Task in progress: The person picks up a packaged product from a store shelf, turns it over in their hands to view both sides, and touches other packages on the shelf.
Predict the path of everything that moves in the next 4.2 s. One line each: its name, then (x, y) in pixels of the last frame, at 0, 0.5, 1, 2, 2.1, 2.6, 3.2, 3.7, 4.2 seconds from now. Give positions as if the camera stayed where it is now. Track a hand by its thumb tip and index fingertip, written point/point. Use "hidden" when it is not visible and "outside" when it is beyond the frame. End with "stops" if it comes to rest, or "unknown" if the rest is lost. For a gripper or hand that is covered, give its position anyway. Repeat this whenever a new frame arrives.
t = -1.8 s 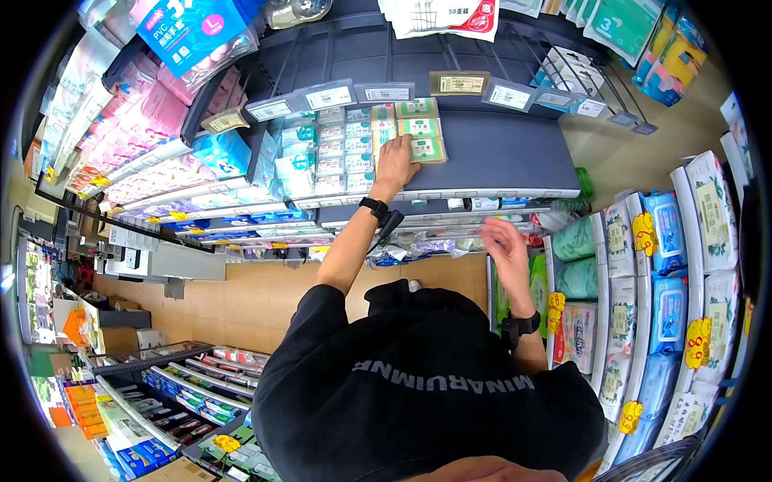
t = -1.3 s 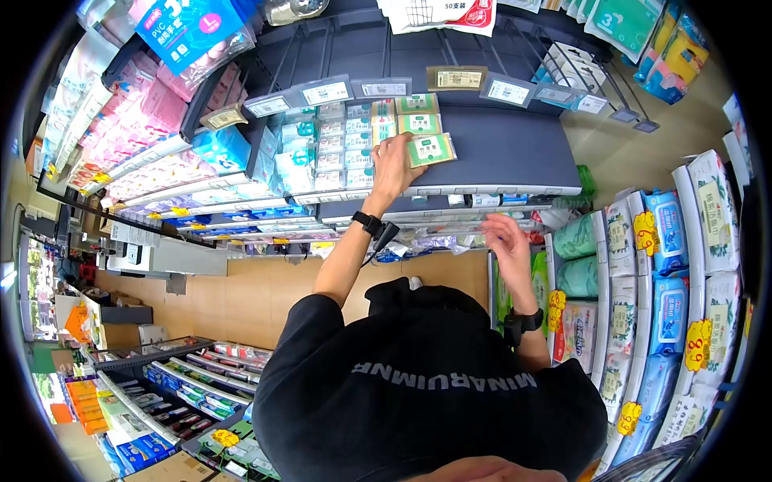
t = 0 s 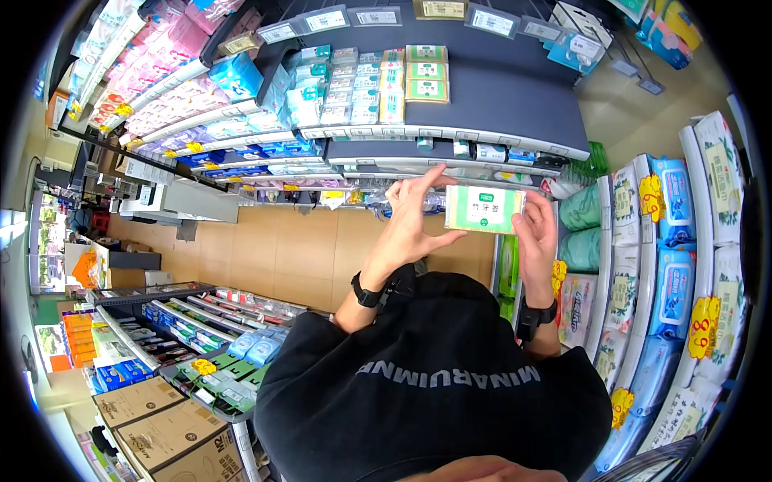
green and white toothpick pack: (484, 208) (492, 276) (487, 309) (487, 322) (484, 323) (489, 330) (499, 310) (501, 309) (494, 309)
left hand: (461, 235)/(442, 164) (467, 300)/(447, 242) (462, 329)/(452, 277) (461, 340)/(465, 285) (467, 347)/(469, 290) (487, 352)/(508, 308) (477, 323)/(481, 277) (464, 308)/(474, 284) (462, 288)/(464, 280)
right hand: (516, 216)/(525, 191) (528, 277)/(539, 252) (525, 312)/(532, 293) (522, 329)/(527, 316) (516, 328)/(521, 312) (507, 345)/(510, 320) (526, 325)/(533, 306) (532, 322)/(537, 302) (524, 325)/(529, 304)

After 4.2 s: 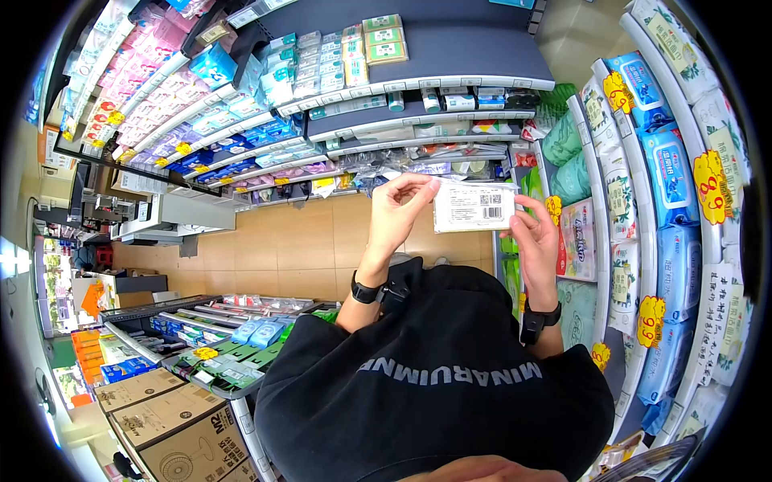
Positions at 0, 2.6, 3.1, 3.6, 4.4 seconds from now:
green and white toothpick pack: (474, 206) (467, 210) (467, 211) (472, 235) (471, 223)
left hand: (434, 187)/(435, 181) (431, 195)/(427, 210) (430, 196)/(427, 210) (437, 199)/(447, 208) (445, 205)/(447, 203)
right hand: (512, 218)/(513, 198) (507, 226)/(505, 208) (507, 227)/(505, 208) (513, 222)/(507, 213) (512, 217)/(497, 220)

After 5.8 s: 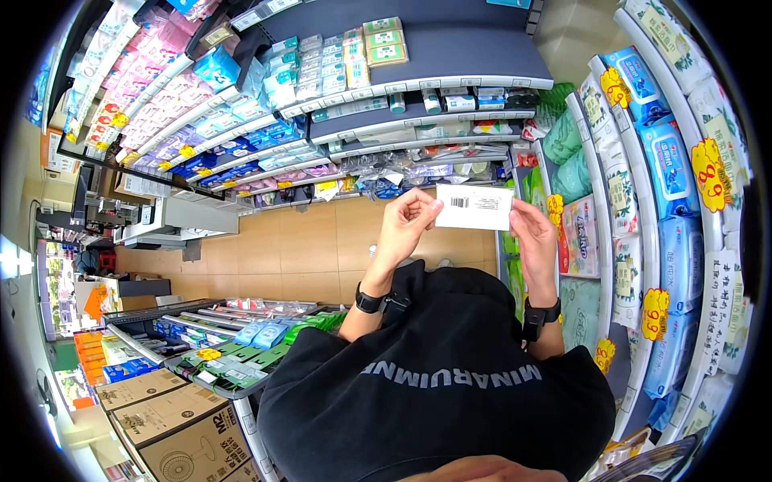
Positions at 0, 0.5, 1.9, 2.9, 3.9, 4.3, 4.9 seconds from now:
green and white toothpick pack: (473, 207) (473, 208) (483, 254) (488, 399) (563, 461) (603, 430) (630, 396)
left hand: (439, 204)/(436, 210) (439, 204)/(438, 210) (454, 246)/(452, 233) (474, 397)/(483, 383) (563, 460)/(575, 448) (604, 430)/(607, 421) (633, 397)/(633, 390)
right hand: (511, 215)/(510, 200) (511, 215)/(509, 204) (516, 266)/(520, 251) (499, 421)/(513, 416) (549, 480)/(562, 478) outside outside/(585, 479)

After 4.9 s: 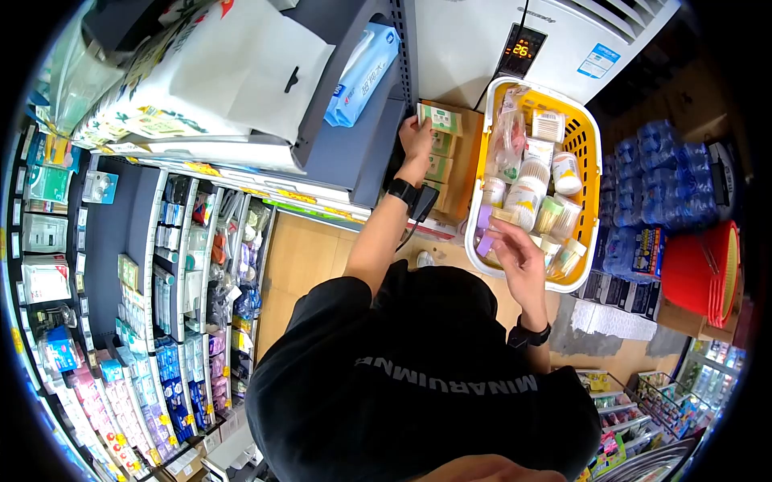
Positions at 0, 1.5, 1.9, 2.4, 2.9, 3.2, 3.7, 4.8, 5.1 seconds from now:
left hand: (428, 118)/(424, 117) (457, 145)/(441, 120) (452, 157)/(433, 127) (399, 265)/(389, 224) (259, 378)/(240, 355) (245, 420)/(229, 406) (236, 428)/(222, 419) (163, 343)/(159, 338) unknown
right hand: (498, 245)/(495, 223) (497, 233)/(491, 216) (499, 237)/(497, 215) (437, 270)/(430, 243) (301, 365)/(281, 345) (264, 397)/(245, 383) (240, 402)/(224, 391) (171, 306)/(165, 301) (159, 306)/(154, 302)

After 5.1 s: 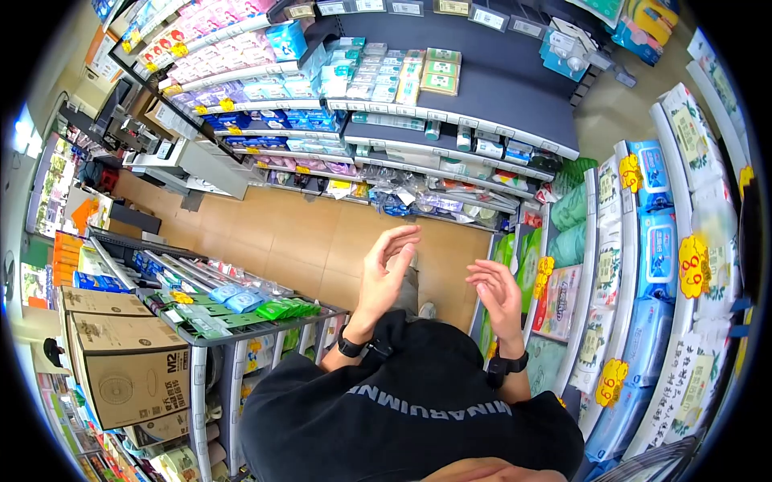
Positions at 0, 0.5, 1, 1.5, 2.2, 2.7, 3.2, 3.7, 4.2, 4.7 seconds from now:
green and white toothpick pack: (439, 83) (439, 83) (439, 83) (439, 83) (439, 85) (433, 90) (429, 104) (432, 105) (431, 106) (437, 110)
right hand: (479, 285)/(479, 262) (456, 167)/(455, 151) (432, 102)/(439, 89) (437, 92)/(443, 75) (435, 93)/(439, 78) (431, 96)/(434, 77) (412, 110)/(425, 84) (420, 103)/(450, 76) (445, 110)/(461, 91) (454, 114)/(467, 98)

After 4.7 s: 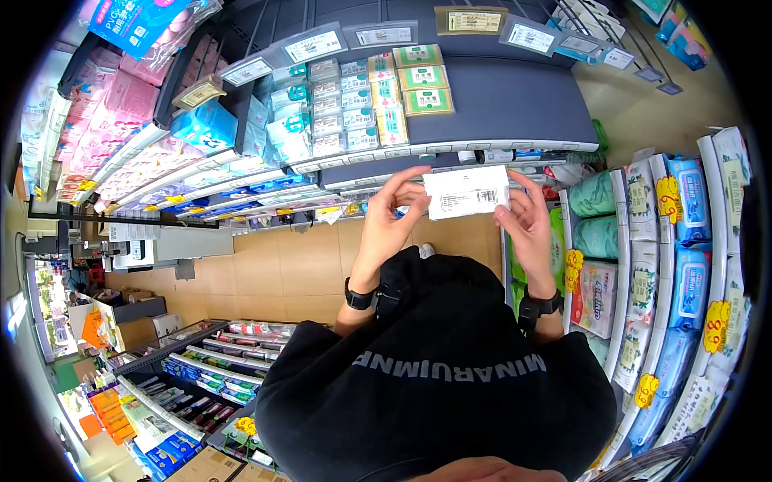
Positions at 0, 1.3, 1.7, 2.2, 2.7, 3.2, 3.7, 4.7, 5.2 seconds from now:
green and white toothpick pack: (467, 193) (453, 202) (452, 203) (447, 201) (442, 199) (453, 220) (461, 244) (469, 190) (481, 193)
left hand: (426, 199)/(426, 169) (414, 184)/(407, 200) (414, 186)/(404, 202) unknown
right hand: (499, 210)/(508, 173) (487, 225)/(503, 181) (485, 226)/(502, 183) (481, 226)/(497, 181) (477, 222)/(488, 181) (490, 204)/(487, 188) (483, 206)/(473, 201) (508, 203)/(509, 187) (519, 205)/(519, 191)

